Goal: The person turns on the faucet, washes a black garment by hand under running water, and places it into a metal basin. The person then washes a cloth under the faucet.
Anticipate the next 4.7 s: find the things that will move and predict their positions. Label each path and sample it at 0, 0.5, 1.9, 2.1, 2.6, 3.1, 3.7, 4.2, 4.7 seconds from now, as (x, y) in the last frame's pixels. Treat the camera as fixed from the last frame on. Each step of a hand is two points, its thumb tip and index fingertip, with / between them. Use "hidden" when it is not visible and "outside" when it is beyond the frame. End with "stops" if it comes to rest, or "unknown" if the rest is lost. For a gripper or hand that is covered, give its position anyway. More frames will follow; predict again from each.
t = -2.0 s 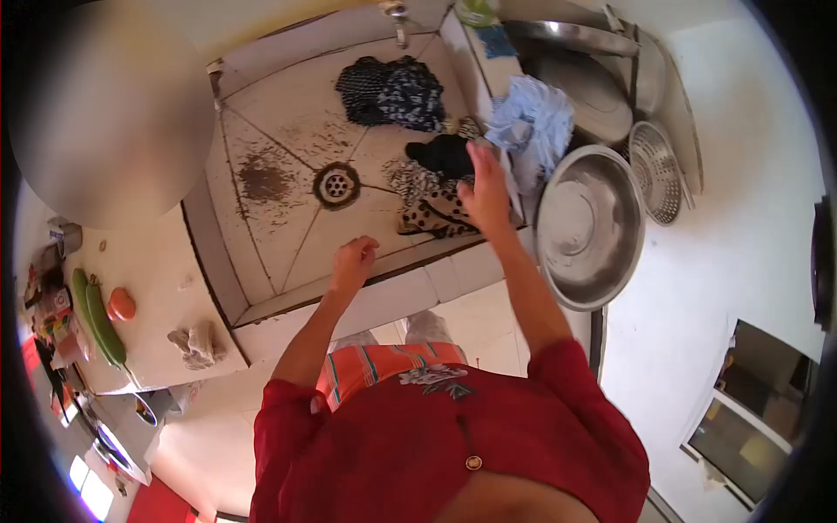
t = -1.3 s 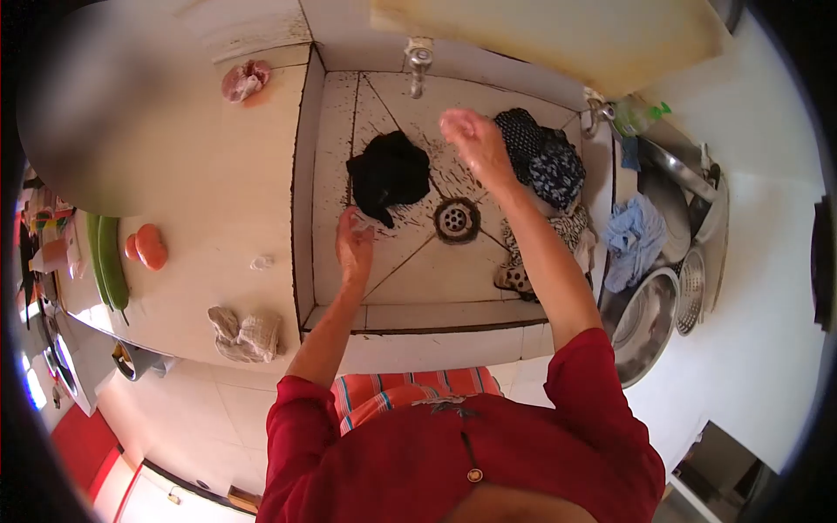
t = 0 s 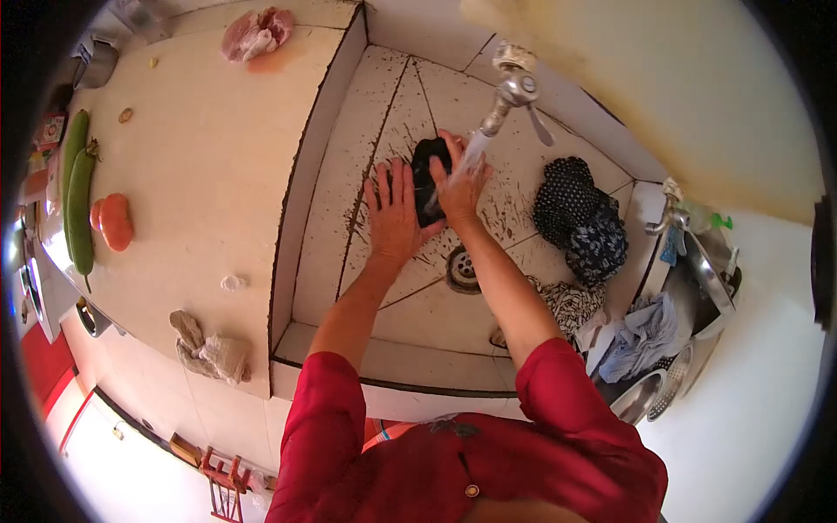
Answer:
black garment: (429, 179) (435, 183) (474, 220) (443, 207) (435, 199) (433, 194) (428, 209) (436, 197) (462, 206)
left hand: (445, 224)/(404, 167) (443, 225)/(414, 169) (440, 223)/(414, 169) (444, 227)/(416, 169) (443, 224)/(411, 168) (439, 223)/(423, 172) (438, 216)/(423, 167) (441, 219)/(426, 170) (450, 222)/(429, 171)
right hand: (435, 158)/(448, 138) (426, 136)/(435, 131) (413, 203)/(419, 197) (427, 162)/(431, 158) (431, 153)/(433, 160) (443, 160)/(448, 148) (422, 191)/(427, 184) (404, 210)/(409, 198) (418, 176)/(425, 163)

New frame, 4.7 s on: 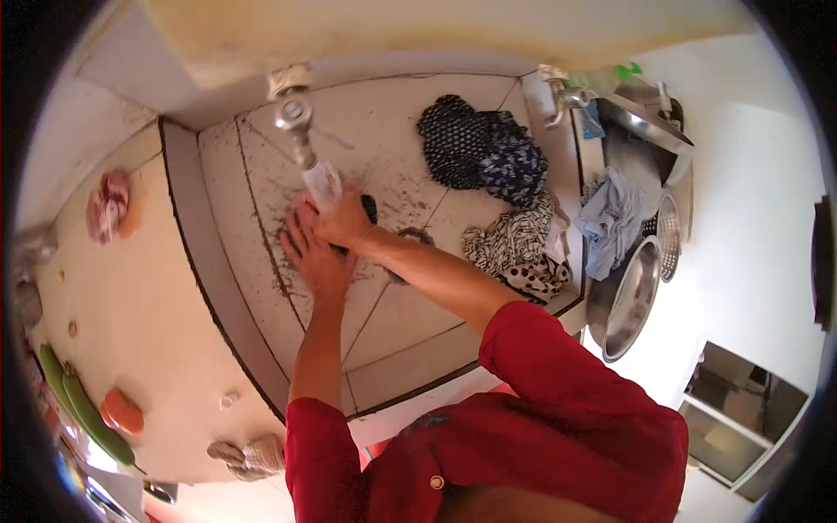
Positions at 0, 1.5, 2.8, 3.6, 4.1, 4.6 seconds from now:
black garment: (365, 209) (340, 239) (341, 228) (339, 225) (355, 201) (333, 224)
left hand: (358, 235)/(310, 208) (358, 234)/(312, 207) (359, 234)/(310, 211) (355, 233)/(310, 206) (325, 231)/(303, 214) (350, 238)/(311, 213)
right hand: (304, 217)/(303, 202) (315, 213)/(315, 180) (302, 190)/(308, 178) (306, 191)/(308, 177) (355, 181)/(362, 163) (309, 176)/(314, 157)

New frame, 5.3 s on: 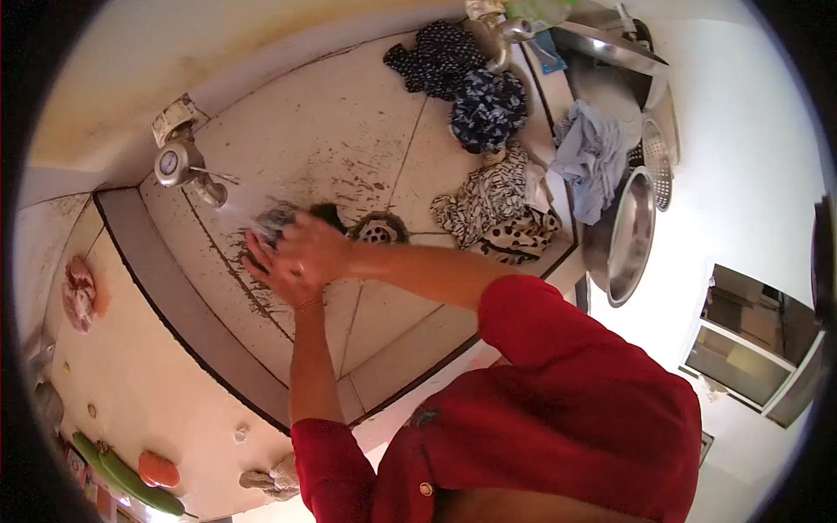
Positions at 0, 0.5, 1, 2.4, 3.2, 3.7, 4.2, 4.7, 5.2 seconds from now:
black garment: (298, 217) (292, 236) (283, 227) (296, 245) (292, 243) (251, 229) (307, 257) (299, 269) (301, 258)
left hand: (310, 239)/(272, 229) (310, 237)/(267, 222) (298, 237)/(276, 236) (250, 285)/(235, 285) (233, 267)/(234, 270) (189, 357)/(193, 360) (294, 292)/(261, 286) (254, 251)/(269, 220) (260, 245)/(272, 225)
right hand: (292, 275)/(293, 265) (259, 218)/(261, 205) (258, 207)/(256, 193) (304, 173)/(300, 147) (317, 182)/(299, 159) (362, 129)/(348, 127) (328, 224)/(311, 189) (296, 361)/(278, 353) (256, 219)/(269, 213)

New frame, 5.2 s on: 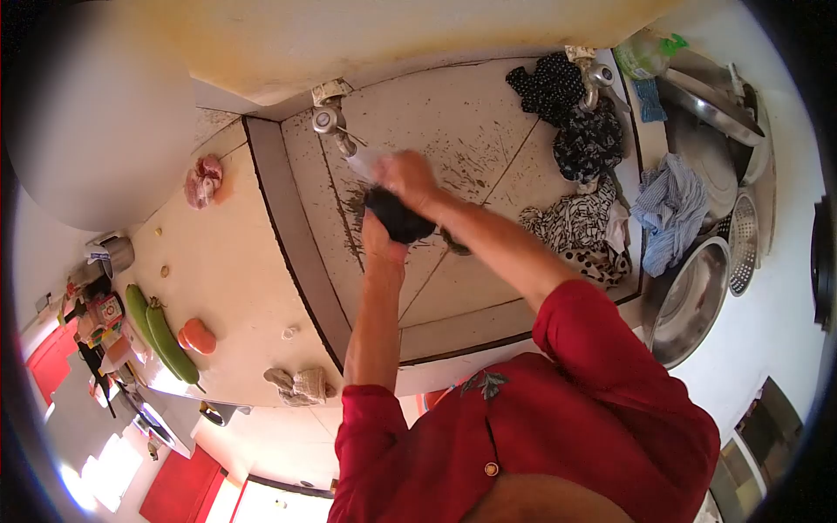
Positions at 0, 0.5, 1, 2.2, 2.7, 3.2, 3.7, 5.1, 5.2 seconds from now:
black garment: (399, 217) (383, 204) (377, 222) (381, 193) (391, 204) (396, 185) (408, 190) (418, 183) (417, 186)
left hand: (370, 196)/(384, 185) (361, 199)/(380, 194) (361, 180)/(377, 172) (350, 188)/(366, 173) (357, 180)/(379, 171) (358, 210)/(342, 206) (356, 198)/(353, 195) (388, 216)/(372, 199) (386, 216)/(370, 200)
right hand: (373, 176)/(385, 175) (372, 176)/(369, 164) (353, 196)/(358, 185) (340, 228)/(358, 213) (359, 172)/(378, 169) (432, 167)/(427, 146) (436, 137)/(422, 125) (508, 479)/(467, 509) (577, 498)/outside

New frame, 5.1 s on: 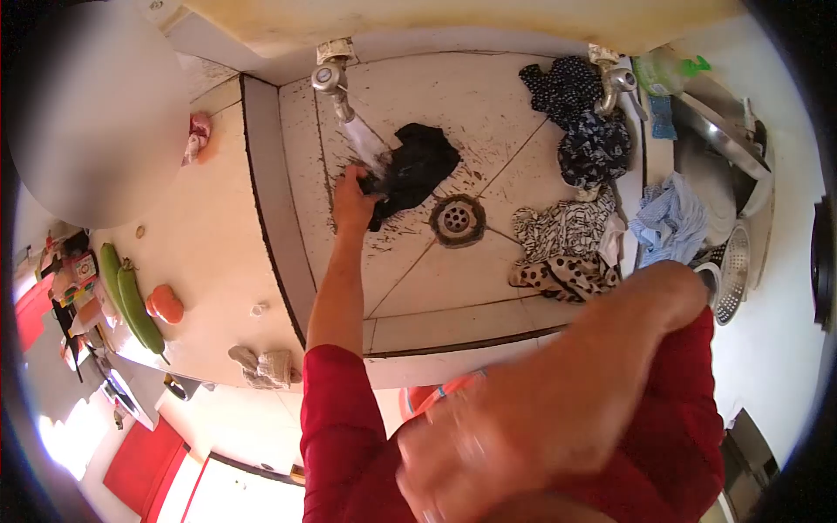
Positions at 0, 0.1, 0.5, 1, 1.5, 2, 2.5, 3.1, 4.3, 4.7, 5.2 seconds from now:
black garment: (413, 167) (411, 169) (411, 169) (384, 181) (380, 173) (373, 175) (374, 177) (378, 167) (381, 160) (390, 160) (403, 164)
left hand: (377, 198)/(362, 178) (375, 197)/(360, 178) (377, 197)/(360, 177) (341, 170)/(341, 174) (402, 203)/(363, 175) (403, 194)/(367, 178) (404, 200)/(367, 173) (402, 198)/(364, 171) (397, 197)/(363, 170) (399, 176)/(376, 150) (359, 181)/(346, 175)
right hand: (501, 508)/outside outside (489, 246)/(478, 230) (413, 148)/(414, 127) (379, 155)/(379, 124) (356, 160)/(363, 145) (356, 142)/(358, 135) (366, 186)/(365, 182) (372, 113)/(377, 115) (377, 115)/(375, 131) (476, 86)/(464, 90)

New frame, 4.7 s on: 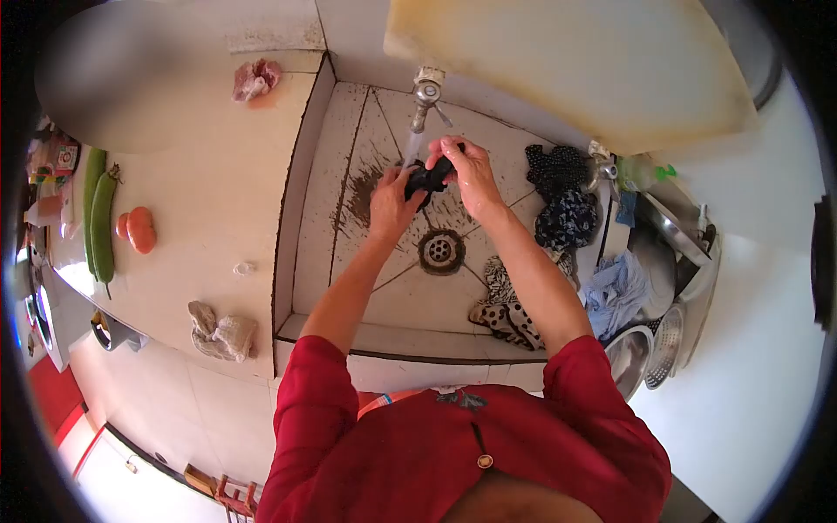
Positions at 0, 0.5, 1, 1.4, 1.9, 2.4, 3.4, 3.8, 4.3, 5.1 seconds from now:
black garment: (429, 177) (442, 182) (416, 194) (431, 205) (418, 200) (429, 193) (454, 192) (433, 194) (452, 204) (423, 220)
left hand: (423, 193)/(413, 166) (400, 183)/(388, 175) (428, 168)/(417, 173) (358, 209)/(367, 196) (342, 228)/(341, 221) (373, 201)/(374, 186) (340, 241)/(352, 205) (333, 193)/(324, 179) (341, 235)/(345, 220) (386, 221)/(376, 208)
right hand: (446, 137)/(434, 148) (518, 145)/(504, 145) (415, 189)/(411, 174) (499, 185)/(498, 172) (468, 242)/(464, 222) (461, 175)/(454, 165) (536, 226)/(529, 206) (503, 206)/(501, 187) (518, 242)/(515, 223) (448, 209)/(443, 204)

